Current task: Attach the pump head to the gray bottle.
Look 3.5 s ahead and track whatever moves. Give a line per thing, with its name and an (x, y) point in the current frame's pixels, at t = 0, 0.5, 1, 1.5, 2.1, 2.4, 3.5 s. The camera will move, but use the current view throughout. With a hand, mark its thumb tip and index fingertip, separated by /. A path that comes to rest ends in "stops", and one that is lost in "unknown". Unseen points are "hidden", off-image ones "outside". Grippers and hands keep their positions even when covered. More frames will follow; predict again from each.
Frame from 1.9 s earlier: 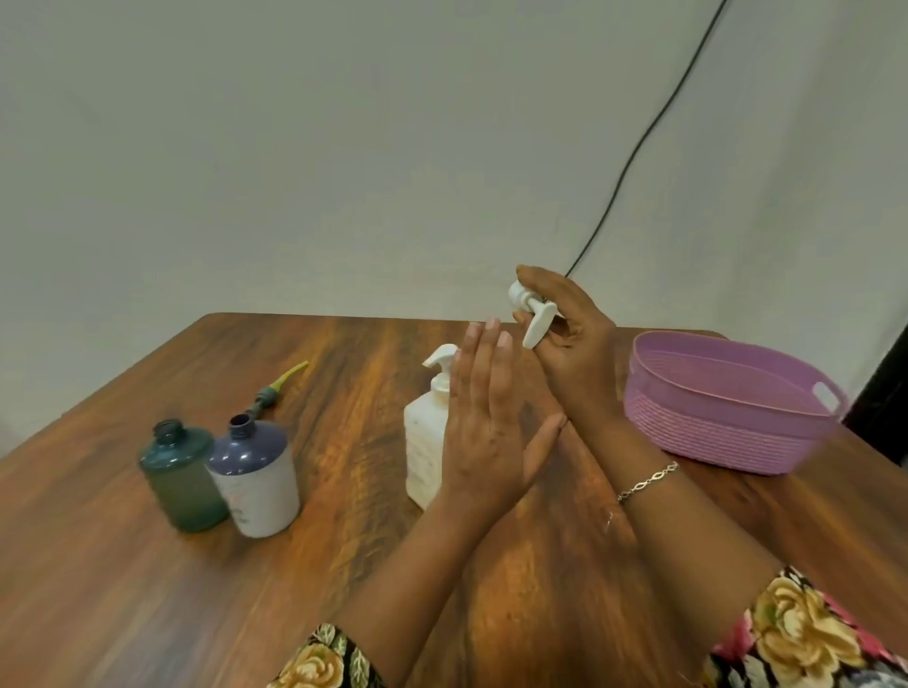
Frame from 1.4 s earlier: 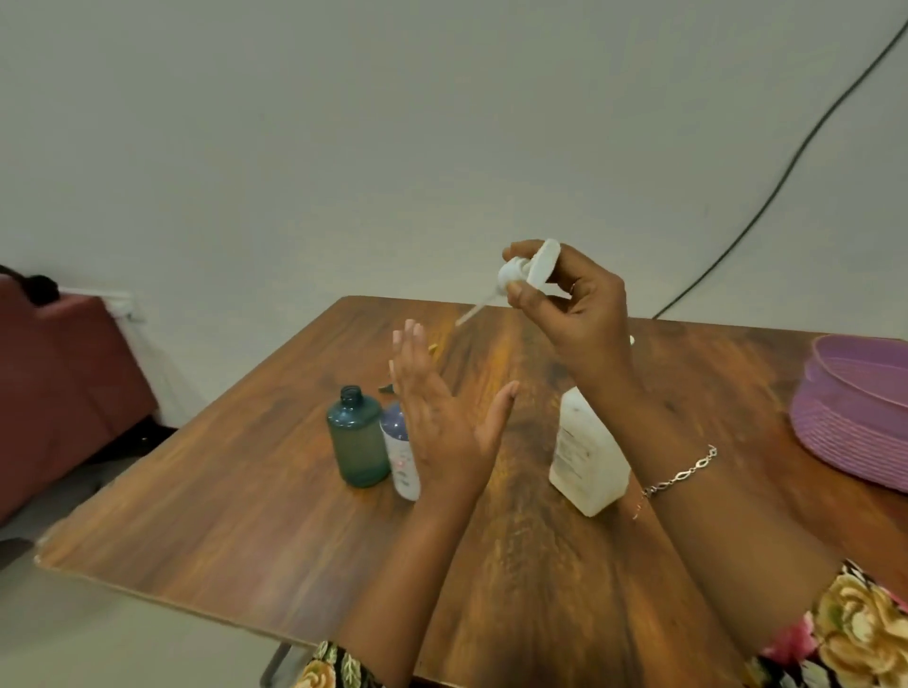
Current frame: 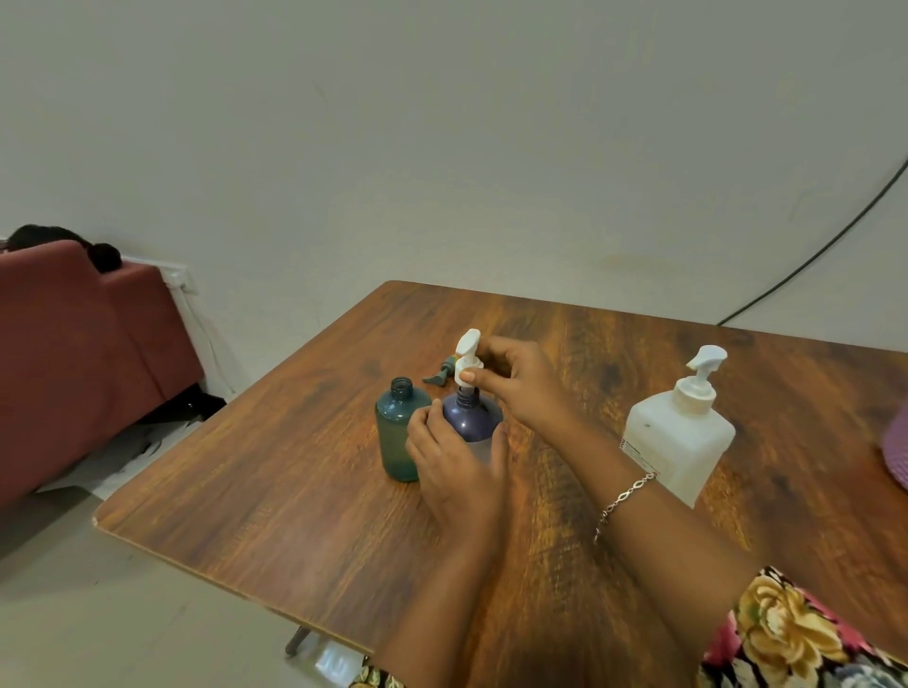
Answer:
white pump head: (468, 360) (465, 377) stops
right hand: (460, 372)/(458, 353) (452, 396)/(462, 378) (470, 393)/(457, 362) (468, 397)/(451, 370) (470, 399)/(461, 365) (456, 400)/(459, 362) (461, 398)/(469, 368)

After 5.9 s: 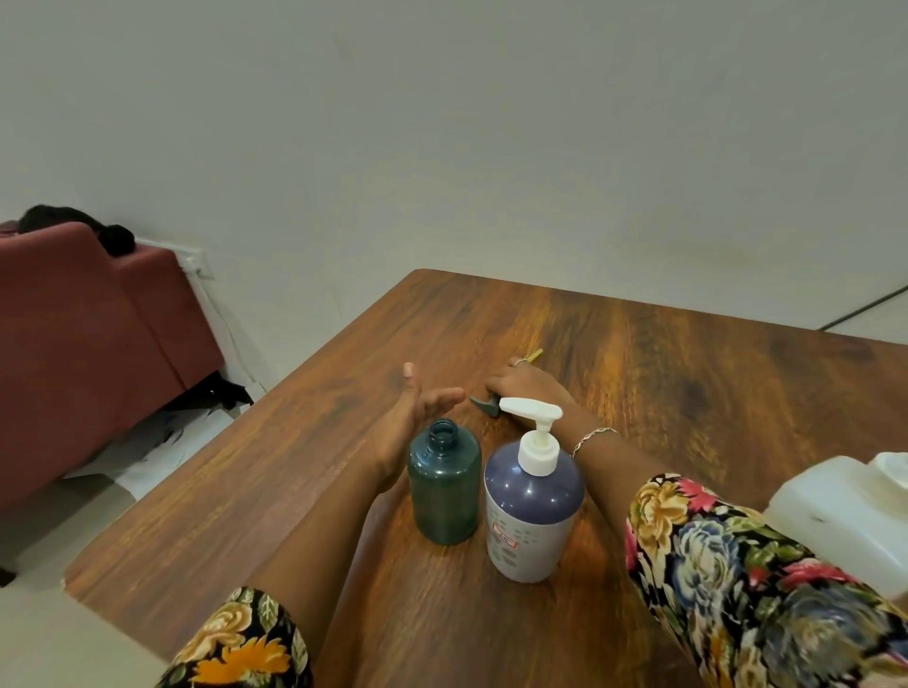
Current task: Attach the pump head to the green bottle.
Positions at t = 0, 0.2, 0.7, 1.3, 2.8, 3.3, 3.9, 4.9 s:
green pump head with yellow tube: (490, 404) (492, 369) (502, 262) (439, 293) (423, 387) (437, 399) (440, 396) (440, 411)
left hand: (411, 366)/(470, 394) (392, 363)/(459, 388) (420, 415)/(464, 414) (465, 474)/(448, 421) (450, 468)/(441, 421) (444, 468)/(438, 417) (444, 468)/(436, 419) (444, 450)/(437, 407)
right hand: (512, 393)/(516, 395) (510, 375)/(497, 364) (483, 279)/(489, 247) (418, 324)/(420, 277) (431, 408)/(430, 367) (441, 431)/(440, 375) (436, 422)/(442, 390) (429, 547)/(462, 461)

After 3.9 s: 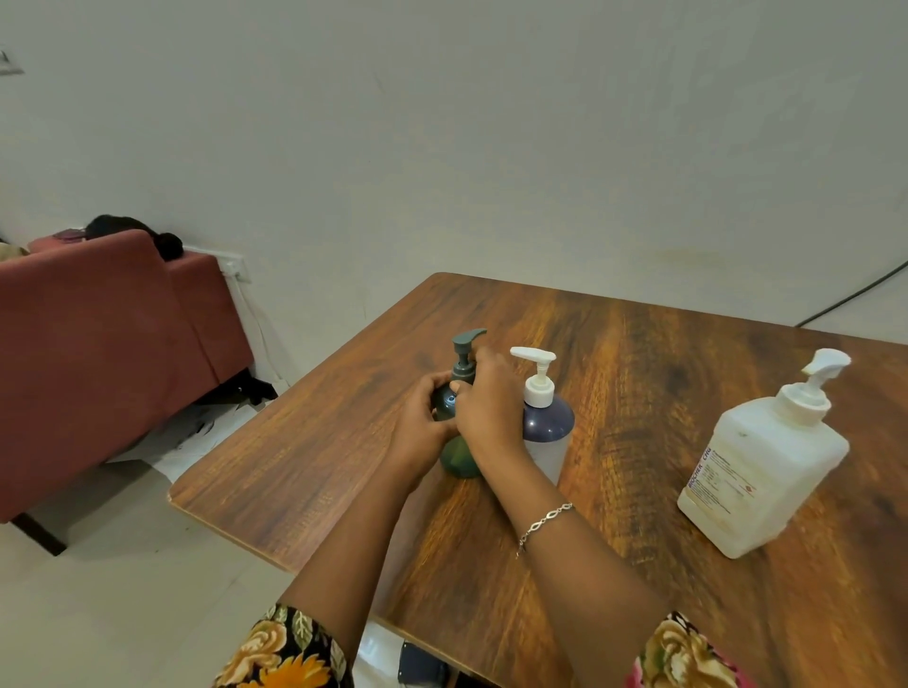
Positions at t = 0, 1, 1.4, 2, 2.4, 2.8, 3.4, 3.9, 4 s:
left hand: (467, 415)/(461, 378) (468, 396)/(463, 364) (475, 377)/(468, 368) (466, 373)/(451, 367) (467, 371)/(456, 364) (477, 374)/(453, 363) (479, 374)/(451, 365) (482, 377)/(453, 358) (479, 379)/(450, 368)
right hand: (462, 376)/(466, 353) (456, 463)/(483, 397) (437, 479)/(495, 431) (429, 436)/(488, 394) stops

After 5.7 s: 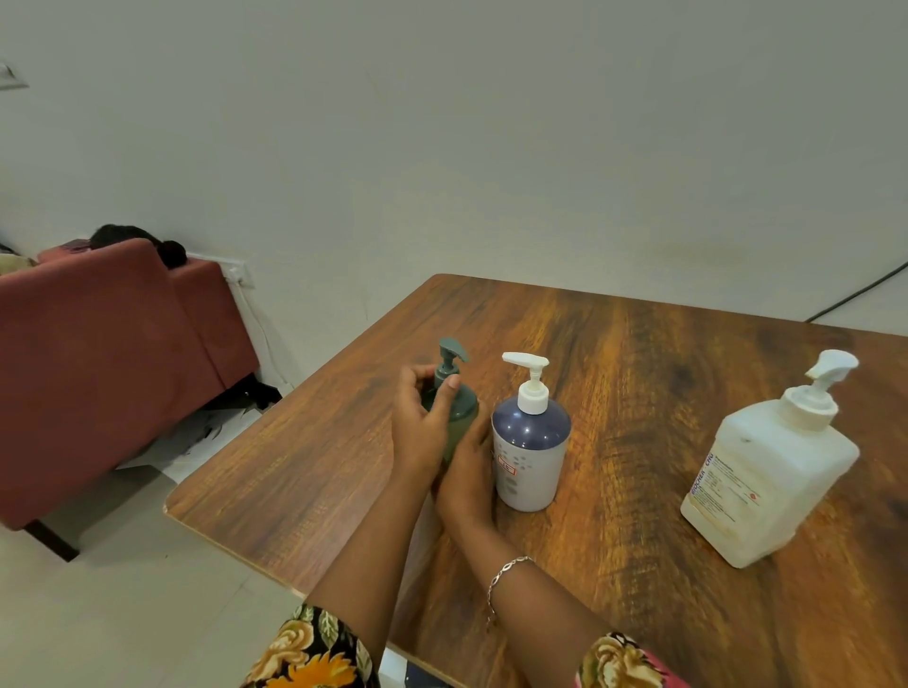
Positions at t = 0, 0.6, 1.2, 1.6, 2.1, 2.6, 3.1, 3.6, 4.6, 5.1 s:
left hand: (453, 376)/(448, 372) (456, 382)/(452, 373) (460, 369)/(465, 367) (450, 374)/(449, 370) (460, 375)/(451, 368) (455, 379)/(460, 364) (450, 379)/(453, 362) (471, 382)/(446, 366) (435, 374)/(449, 365) (430, 370)/(448, 364)
right hand: (447, 432)/(481, 391) (434, 437)/(480, 398) (427, 446)/(486, 398) (426, 445)/(479, 398) (427, 449)/(484, 397) (428, 447)/(484, 398) (428, 449)/(482, 400) (434, 442)/(483, 399) (441, 440)/(479, 394) unknown

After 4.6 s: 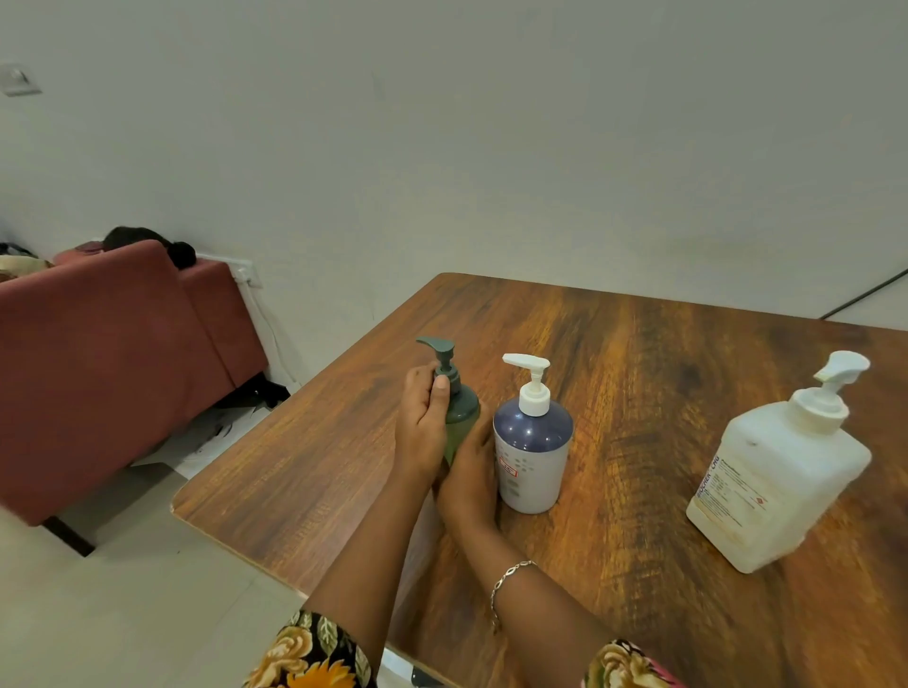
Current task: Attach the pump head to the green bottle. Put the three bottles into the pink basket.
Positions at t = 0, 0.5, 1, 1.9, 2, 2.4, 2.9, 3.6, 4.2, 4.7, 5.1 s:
large white pump bottle: (779, 477) (779, 477) (779, 477) (779, 477) (779, 477) (779, 477) (779, 477) (807, 465) outside outside outside
left hand: (439, 374)/(453, 365) (434, 370)/(452, 364) (447, 378)/(453, 373) (469, 418)/(413, 372) (487, 425)/(432, 378) (583, 454)/(525, 389) (805, 506)/(699, 410) (858, 473)/(772, 413) outside outside outside

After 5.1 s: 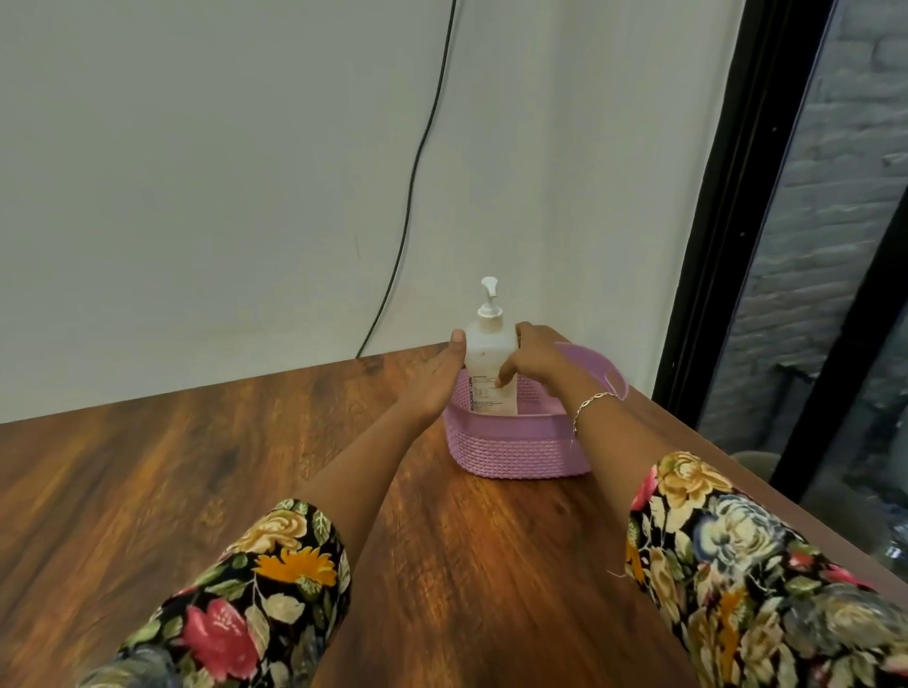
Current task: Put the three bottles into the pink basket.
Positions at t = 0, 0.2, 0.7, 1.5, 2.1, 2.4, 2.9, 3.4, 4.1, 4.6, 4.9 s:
white pump head: outside outside outside outside outside outside outside outside outside (176, 421) (303, 364)
gray bottle with purple top: outside outside outside outside outside outside outside outside outside (189, 517) (317, 459)
large white pump bottle: (491, 366) (480, 374) (467, 379) (466, 379) (454, 386) stops
left hand: (464, 323)/(488, 344) (454, 339)/(475, 352) (442, 358)/(458, 357) (480, 397)/(450, 363) (415, 443)/(366, 392) (277, 483)/(234, 441) outside outside outside (191, 564)/(134, 471) (332, 484)/(278, 414)
right hand: (497, 386)/(505, 346) (492, 405)/(488, 363) (477, 411)/(480, 366) (471, 404)/(491, 359) (421, 409)/(429, 374) (303, 456)/(314, 418) (59, 603)/(68, 534) outside outside (163, 552)/(182, 445) (295, 479)/(325, 391)

